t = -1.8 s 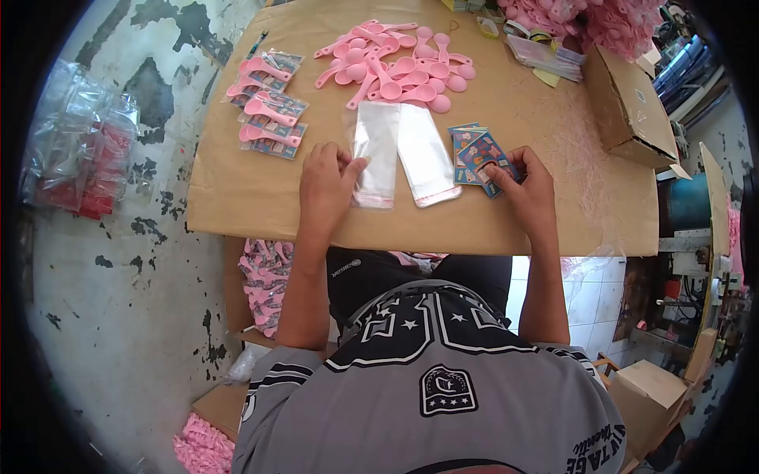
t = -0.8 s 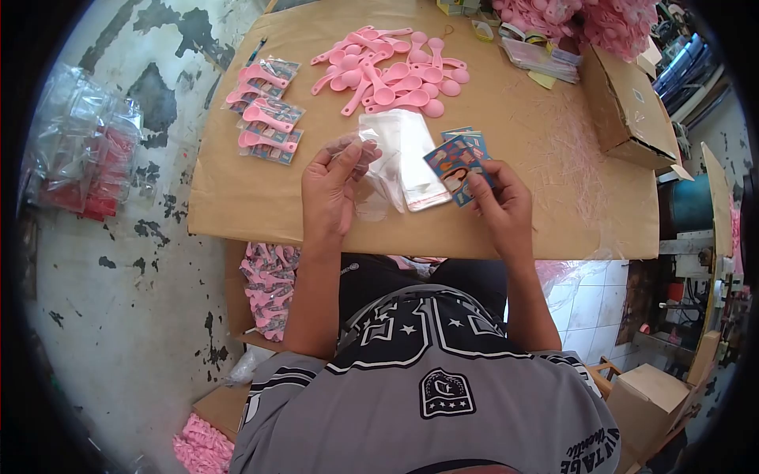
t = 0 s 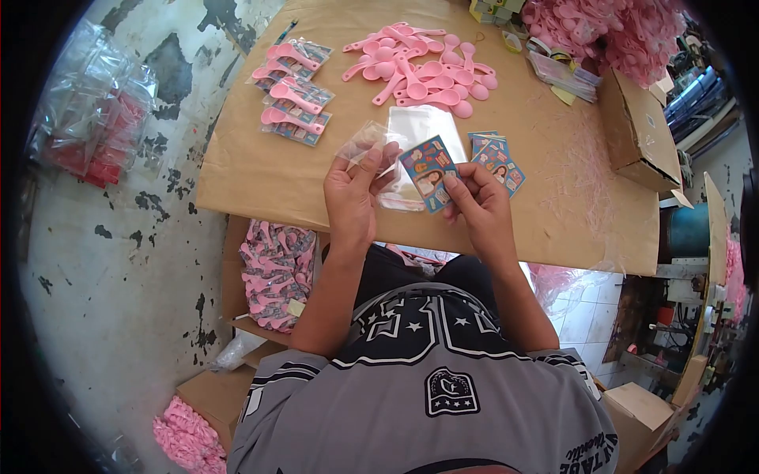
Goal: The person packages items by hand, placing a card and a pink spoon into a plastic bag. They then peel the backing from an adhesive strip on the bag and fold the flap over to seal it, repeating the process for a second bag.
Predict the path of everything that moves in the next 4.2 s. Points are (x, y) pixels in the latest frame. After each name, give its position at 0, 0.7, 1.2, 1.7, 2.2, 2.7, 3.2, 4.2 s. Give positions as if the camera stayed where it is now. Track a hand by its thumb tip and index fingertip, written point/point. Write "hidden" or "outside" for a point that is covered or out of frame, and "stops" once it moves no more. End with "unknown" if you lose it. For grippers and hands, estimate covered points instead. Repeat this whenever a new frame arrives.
clear plastic bag: (370, 154) (410, 167) (426, 159) (422, 183) (411, 179) (343, 178) (301, 186) (314, 190)
blue picture card: (431, 173) (443, 182) (423, 154) (413, 178) (408, 172) (331, 171) (285, 179) (300, 185)
left hand: (374, 153)/(372, 143) (420, 156)/(419, 143) (435, 169)/(433, 150) (413, 156)/(399, 114) (415, 155)/(423, 131) (315, 145)/(330, 133) (264, 159)/(280, 146) (275, 160)/(295, 144)
right hand: (449, 179)/(445, 177) (462, 186)/(457, 186) (459, 171)/(461, 168) (443, 187)/(441, 191) (434, 197)/(454, 184) (436, 91)/(440, 85) (401, 48)/(400, 33) (540, 168)/(538, 162)

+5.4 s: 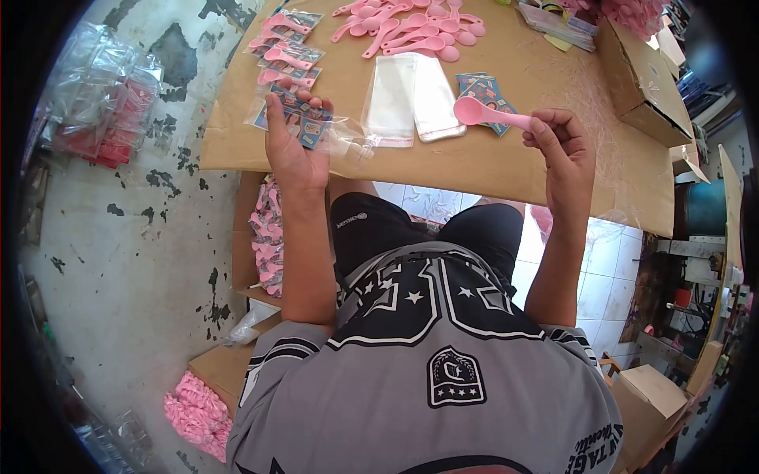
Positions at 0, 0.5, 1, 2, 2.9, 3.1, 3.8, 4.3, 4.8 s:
clear plastic bag: (311, 124) (308, 126) (306, 107) (411, 104) (471, 127) (450, 116) (445, 142) (460, 141) (430, 135)
blue picture card: (293, 117) (293, 119) (292, 104) (403, 98) (459, 115) (448, 122) (439, 150) (448, 156) (430, 137)
pink plastic spoon: (490, 115) (486, 116) (456, 126) (401, 91) (445, 108) (461, 90) (451, 128) (460, 140) (440, 110)
left hand: (267, 97)/(285, 82) (266, 98)/(287, 83) (260, 84)/(283, 67) (388, 69)/(414, 60) (403, 76)/(437, 77) (426, 90)/(443, 77) (453, 132)/(445, 78) (455, 141)/(457, 99) (427, 113)/(435, 98)
right hand: (539, 122)/(536, 117) (537, 124)/(533, 117) (498, 143)/(499, 135) (443, 128)/(468, 100) (454, 120)/(448, 85) (460, 118)/(470, 76) (465, 91)/(463, 69) (518, 79)/(525, 69) (467, 110)/(462, 104)

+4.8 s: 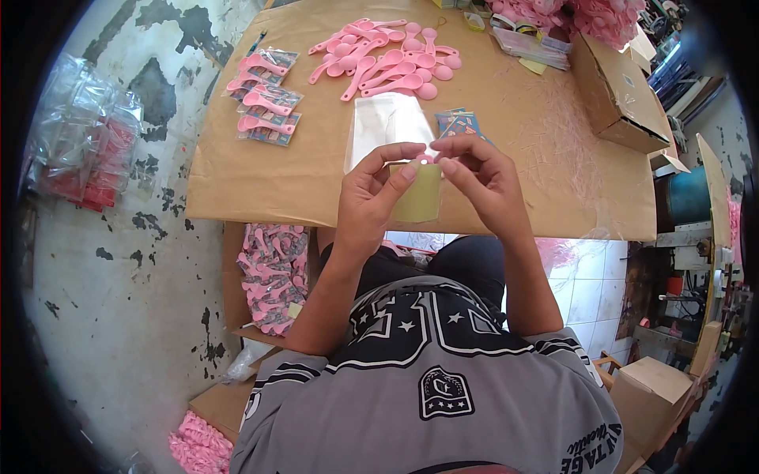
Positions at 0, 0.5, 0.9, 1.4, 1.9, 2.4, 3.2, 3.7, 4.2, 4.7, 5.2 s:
clear plastic bag: (415, 190) (429, 200) (418, 201) (280, 106) (274, 88) (276, 74) stops
blue picture card: (415, 192) (429, 201) (419, 203) (280, 108) (274, 89) (278, 76) stops
pink plastic spoon: (423, 164) (429, 171) (423, 174) (278, 102) (273, 82) (274, 72) stops
clear plastic bag: (370, 136) (370, 136) (370, 136) (370, 136) (370, 136) (372, 142) (325, 130) (364, 145) (361, 122) (376, 127) (389, 130)
blue picture card: (463, 134) (463, 134) (463, 134) (463, 134) (473, 143) (497, 130) (501, 127) (419, 154) (425, 145) (434, 141) (431, 151)
left hand: (411, 170)/(418, 150) (397, 180)/(405, 176) (401, 188)/(401, 163) (289, 119)/(288, 95) (296, 98)/(290, 80) (350, 137)/(337, 142) (339, 133)/(342, 126) (369, 128)/(371, 115) (391, 121)/(393, 110) (386, 117)/(386, 107) (404, 123)/(404, 109)
right hand: (450, 162)/(444, 155) (457, 168)/(448, 169) (440, 179)/(438, 159) (508, 155)/(511, 145) (476, 151)/(494, 132) (499, 131)/(498, 137) (502, 130)/(504, 131) (433, 160)/(431, 160) (445, 146)/(442, 142) (457, 149)/(455, 147) (453, 156)/(451, 154)

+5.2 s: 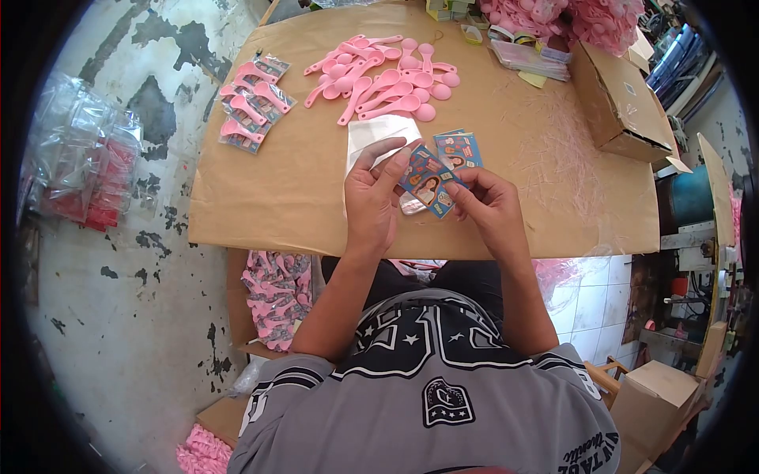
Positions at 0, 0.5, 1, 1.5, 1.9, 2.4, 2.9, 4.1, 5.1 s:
clear plastic bag: (385, 164) (408, 176) (372, 172) (351, 190) (361, 182) (393, 183) (341, 183) (324, 163) (358, 175)
blue picture card: (429, 180) (423, 168) (379, 178) (356, 197) (361, 182) (387, 178) (342, 185) (324, 161) (358, 173)
pink plastic spoon: (427, 57) (427, 57) (427, 57) (427, 57) (427, 57) (427, 57) (427, 57) (405, 198) (346, 162)
left hand: (401, 155)/(401, 139) (415, 170)/(415, 153) (371, 173)/(360, 132) (335, 177)/(325, 133) (357, 172)/(360, 137) (376, 154)/(364, 112) (318, 161)/(329, 144) (286, 150)/(308, 122) (335, 146)/(364, 125)
right hand: (452, 186)/(450, 182) (450, 179)/(451, 171) (402, 189)/(401, 185) (369, 202)/(377, 205) (378, 190)/(399, 195) (407, 190)/(417, 195) (400, 207)/(398, 198) (435, 213)/(424, 204) (461, 190)/(466, 179)

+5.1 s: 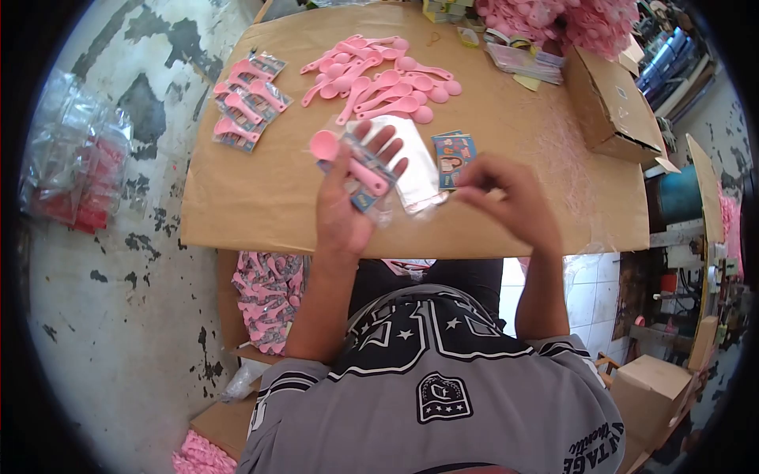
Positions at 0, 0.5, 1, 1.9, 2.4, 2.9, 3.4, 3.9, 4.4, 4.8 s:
clear plastic bag: (358, 175) (413, 198) (420, 195) (436, 206) (410, 204) (431, 211) (425, 209) (264, 129) stops
blue picture card: (358, 173) (407, 182) (420, 205) (432, 221) (410, 207) (432, 212) (425, 209) (266, 130) stops
pink plastic spoon: (347, 161) (398, 168) (421, 240) (414, 237) (411, 236) (434, 240) (428, 234) (260, 126) stops
clear plastic bag: (364, 162) (364, 162) (364, 162) (364, 162) (364, 162) (364, 162) (364, 162) (364, 162) (360, 171) (344, 177)
blue picture card: (455, 160) (455, 160) (455, 160) (455, 160) (455, 160) (455, 160) (455, 160) (455, 160) (466, 152) (501, 141)
left hand: (340, 145)/(367, 124) (401, 147)/(432, 138) (416, 180)/(416, 148) (448, 212)/(440, 159) (407, 185)/(410, 170) (409, 192)/(413, 180) (407, 207)/(401, 175) (317, 162)/(298, 147) (342, 168)/(331, 167) (325, 166)/(316, 151)
right hand: (464, 190)/(468, 179) (451, 192)/(429, 173) (439, 193)/(439, 152) (471, 158)/(477, 147) (469, 171)/(463, 162) (460, 181)/(450, 179) (449, 191)/(448, 176) (485, 162)/(498, 159) (476, 166)/(492, 170) (497, 157)/(495, 154)

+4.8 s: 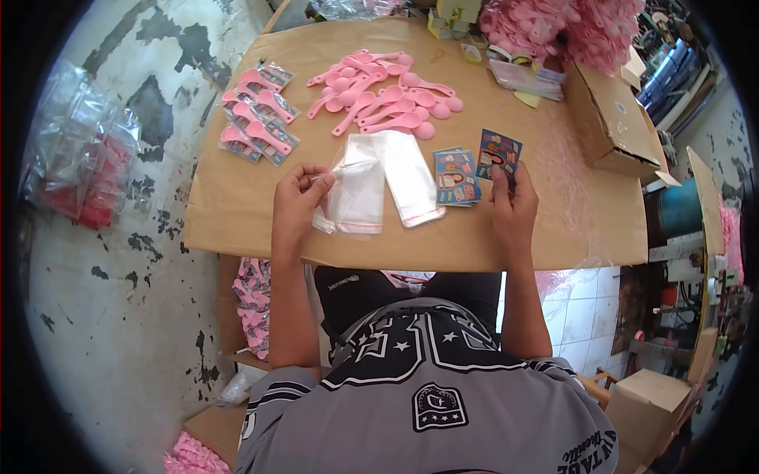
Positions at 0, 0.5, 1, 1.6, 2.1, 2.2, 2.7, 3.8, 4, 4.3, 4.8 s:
clear plastic bag: (346, 190) (338, 185) (331, 179) (337, 175) (379, 172) (381, 172) (373, 175) (416, 199) (394, 213) (358, 208) (298, 223)
blue picture card: (499, 158) (473, 165) (477, 179) (470, 166) (425, 182) (439, 176) (426, 185) (407, 195) (397, 208) (368, 201) (301, 212)
left hand: (329, 178)/(320, 163) (328, 173)/(331, 171) (311, 160)/(322, 159) (329, 167)/(331, 157) (381, 165)/(382, 150) (382, 166)/(383, 151) (386, 175)/(388, 159) (404, 180)/(388, 140) (382, 177)/(366, 136) (363, 180)/(367, 153) (275, 190)/(285, 176)
right hand: (494, 173)/(493, 170) (471, 183)/(473, 177) (481, 192)/(482, 186) (477, 181)/(477, 166) (444, 192)/(437, 182) (454, 189)/(448, 177) (436, 197)/(432, 189) (433, 202)/(430, 196) (420, 214)/(421, 212) (398, 219)/(409, 202) (373, 128)/(358, 120)

